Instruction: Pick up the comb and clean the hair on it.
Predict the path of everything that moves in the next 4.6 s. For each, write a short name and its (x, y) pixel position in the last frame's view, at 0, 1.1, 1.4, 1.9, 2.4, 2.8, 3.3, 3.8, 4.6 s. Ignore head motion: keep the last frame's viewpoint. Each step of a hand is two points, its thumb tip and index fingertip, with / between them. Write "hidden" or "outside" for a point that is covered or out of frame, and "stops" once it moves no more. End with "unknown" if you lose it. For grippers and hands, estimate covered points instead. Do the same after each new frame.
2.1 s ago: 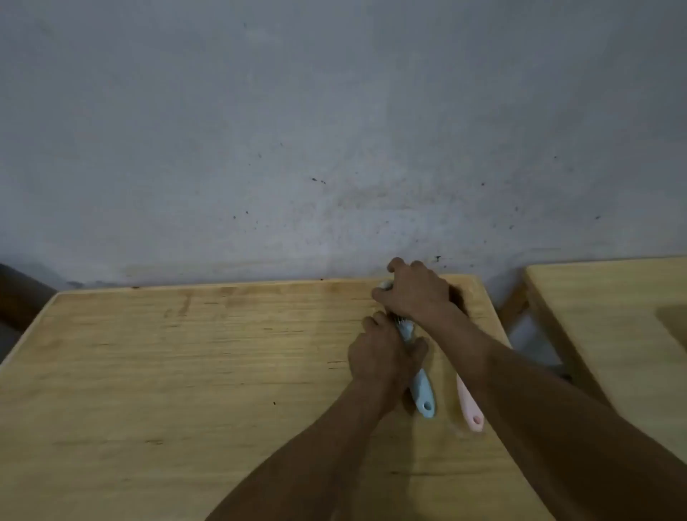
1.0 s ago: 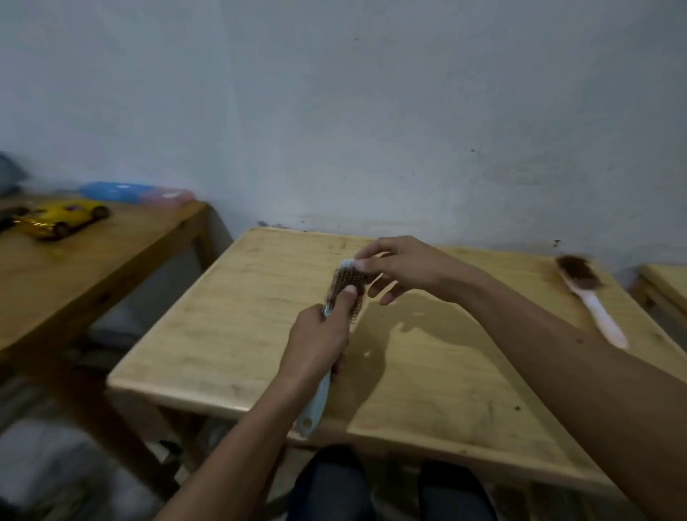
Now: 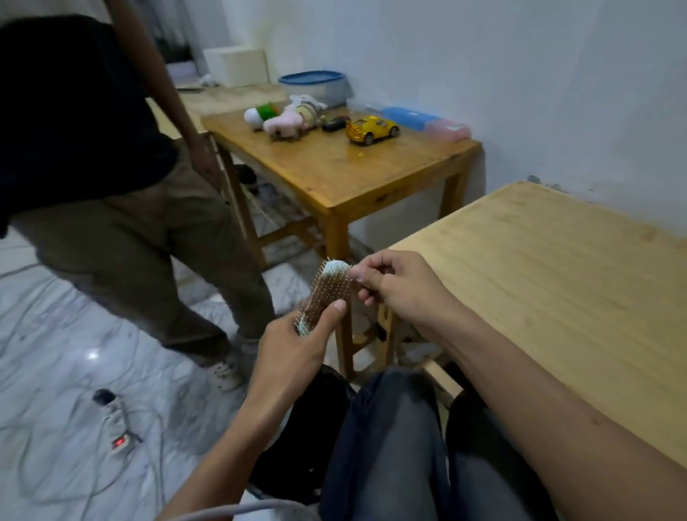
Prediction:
light blue hairbrush: (306, 328) (217, 435) (210, 433) (221, 417) (181, 460) (191, 438) (241, 415) (198, 441) (211, 431)
left hand: (341, 298)/(324, 340) (227, 406)/(215, 453) (218, 405)/(213, 452) (227, 387)/(234, 432) (138, 411)/(167, 417) (190, 397)/(202, 410) (244, 408)/(245, 400) (197, 432)/(195, 434) (221, 420)/(213, 410)
right hand: (354, 269)/(353, 277) (268, 366)/(272, 372) (298, 334)/(299, 340) (266, 393)/(266, 388) (308, 349)/(311, 347) (296, 374)/(280, 359) (256, 385)/(257, 391) (279, 344)/(284, 356) (252, 371)/(262, 382)

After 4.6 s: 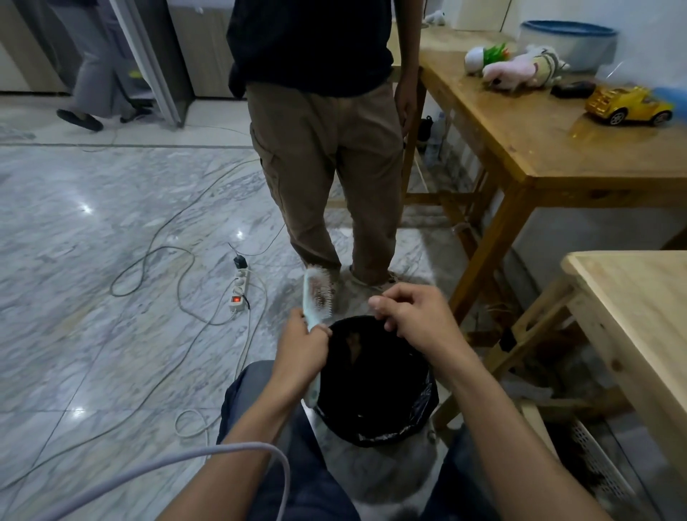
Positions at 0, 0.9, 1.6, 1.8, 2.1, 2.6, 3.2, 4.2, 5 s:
light blue hairbrush: (315, 328) (348, 316) (334, 303) (338, 306) (332, 315) (335, 309) (295, 304) (302, 297) (324, 300)
left hand: (326, 324)/(323, 312) (356, 319)/(361, 293) (333, 306)/(343, 294) (346, 302)/(346, 307) (339, 309)/(336, 320) (341, 302)/(335, 307) (297, 299)/(288, 298) (307, 290)/(303, 299) (324, 302)/(328, 301)
right hand: (371, 299)/(376, 313) (372, 306)/(358, 302) (380, 311)/(376, 303) (396, 269)/(394, 267) (403, 267)/(400, 275) (376, 267)/(381, 278) (434, 269)/(427, 275) (421, 279)/(416, 284) (398, 291)/(394, 297)

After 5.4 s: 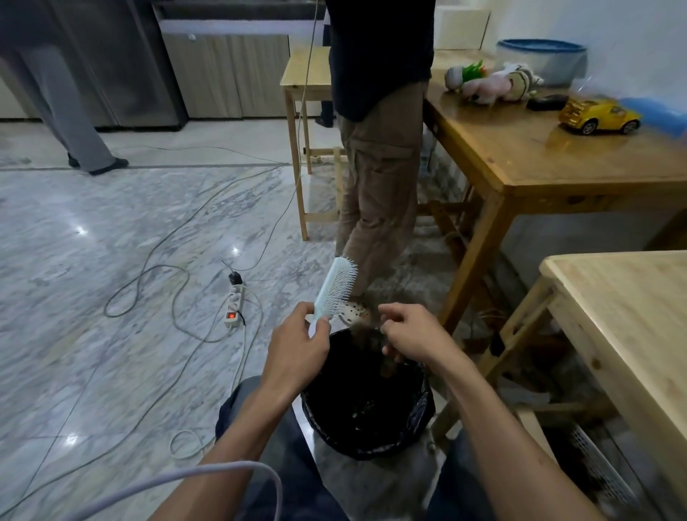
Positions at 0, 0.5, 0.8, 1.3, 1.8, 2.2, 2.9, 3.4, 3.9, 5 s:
light blue hairbrush: (323, 312) (339, 305) (332, 305) (319, 302) (350, 305) (338, 323) (341, 305) (289, 298) (309, 291) (396, 277)
left hand: (325, 313)/(327, 312) (339, 312)/(338, 292) (324, 318)/(326, 288) (307, 318)/(311, 291) (337, 328)/(347, 303) (326, 340)/(332, 327) (326, 329)/(339, 302) (285, 312)/(293, 291) (305, 299)/(306, 275) (397, 292)/(399, 273)
right hand: (387, 320)/(377, 304) (355, 280)/(348, 290) (348, 296)/(348, 310) (383, 332)/(364, 297) (370, 275)/(370, 294) (382, 299)/(373, 308) (355, 285)/(360, 301) (383, 308)/(381, 324) (379, 309)/(379, 314) (434, 249)/(432, 248)

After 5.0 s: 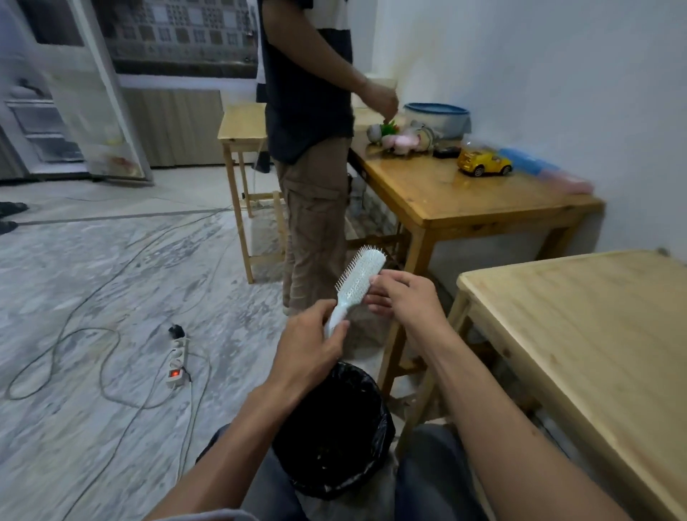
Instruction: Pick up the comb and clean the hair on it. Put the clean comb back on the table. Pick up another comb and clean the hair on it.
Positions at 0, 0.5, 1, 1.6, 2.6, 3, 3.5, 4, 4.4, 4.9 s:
light blue hairbrush: (343, 304) (533, 283) outside outside outside stops
pink hairbrush: hidden hidden hidden hidden hidden hidden hidden outside (544, 343) (345, 358)
left hand: (346, 318)/(346, 300) (530, 307)/(520, 292) outside outside outside unknown
right hand: (372, 277)/(370, 276) (592, 265)/(578, 270) outside outside outside unknown

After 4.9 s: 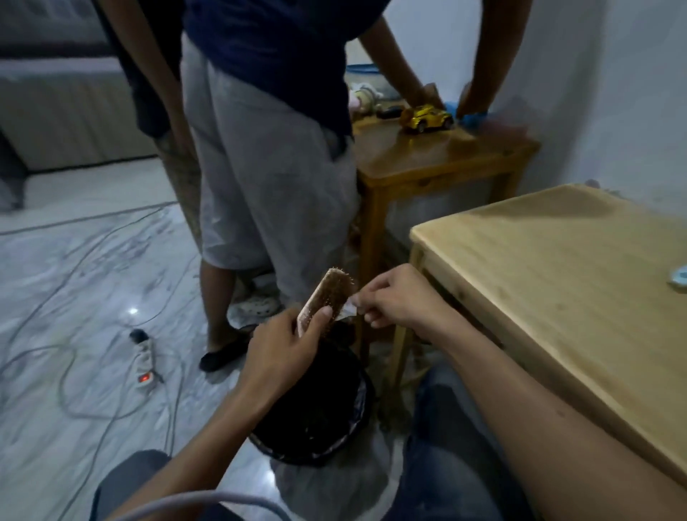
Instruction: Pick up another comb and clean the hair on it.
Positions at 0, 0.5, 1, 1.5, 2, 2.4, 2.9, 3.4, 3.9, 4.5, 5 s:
pink hairbrush: (308, 325) (234, 376) (214, 377) (236, 359) (206, 366) (199, 345) (266, 335) (211, 341) (236, 333) (215, 355) (262, 333)
left hand: (326, 304)/(311, 338) (247, 352)/(230, 391) (226, 339)/(222, 375) (252, 333)/(234, 369) (212, 322)/(213, 363) (202, 298)/(209, 338) (262, 302)/(273, 332) (198, 305)/(217, 323) (247, 319)/(246, 331) (209, 316)/(220, 338) (251, 314)/(261, 333)
right hand: (355, 297)/(357, 307) (317, 311)/(323, 320) (328, 337)/(326, 337) (296, 319)/(299, 305) (305, 325)/(302, 331) (339, 329)/(340, 340) (286, 327)/(279, 323) (305, 316)/(304, 323) (310, 319)/(306, 307) (306, 311)/(307, 314) (277, 345)/(269, 338)

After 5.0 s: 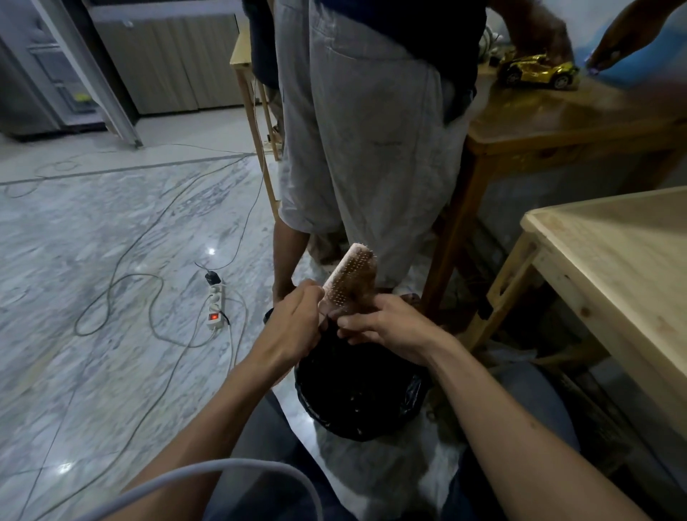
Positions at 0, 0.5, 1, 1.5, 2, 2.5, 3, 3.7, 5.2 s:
pink hairbrush: (325, 307) (277, 307) (312, 306) (298, 302) (313, 296) (275, 307) (297, 308) (316, 320) (296, 312)
left hand: (318, 288)/(325, 309) (279, 300)/(285, 300) (315, 295)/(321, 300) (300, 291)/(306, 301) (308, 290)/(321, 299) (270, 304)/(284, 296) (303, 302)/(304, 301) (326, 300)/(321, 315) (291, 282)/(299, 300)
right hand: (341, 325)/(333, 315) (374, 308)/(366, 309) (363, 282)/(365, 288) (376, 302)/(371, 287) (344, 303)/(341, 302) (399, 301)/(396, 302) (383, 307)/(371, 299) (368, 286)/(367, 285) (353, 296)/(349, 307)

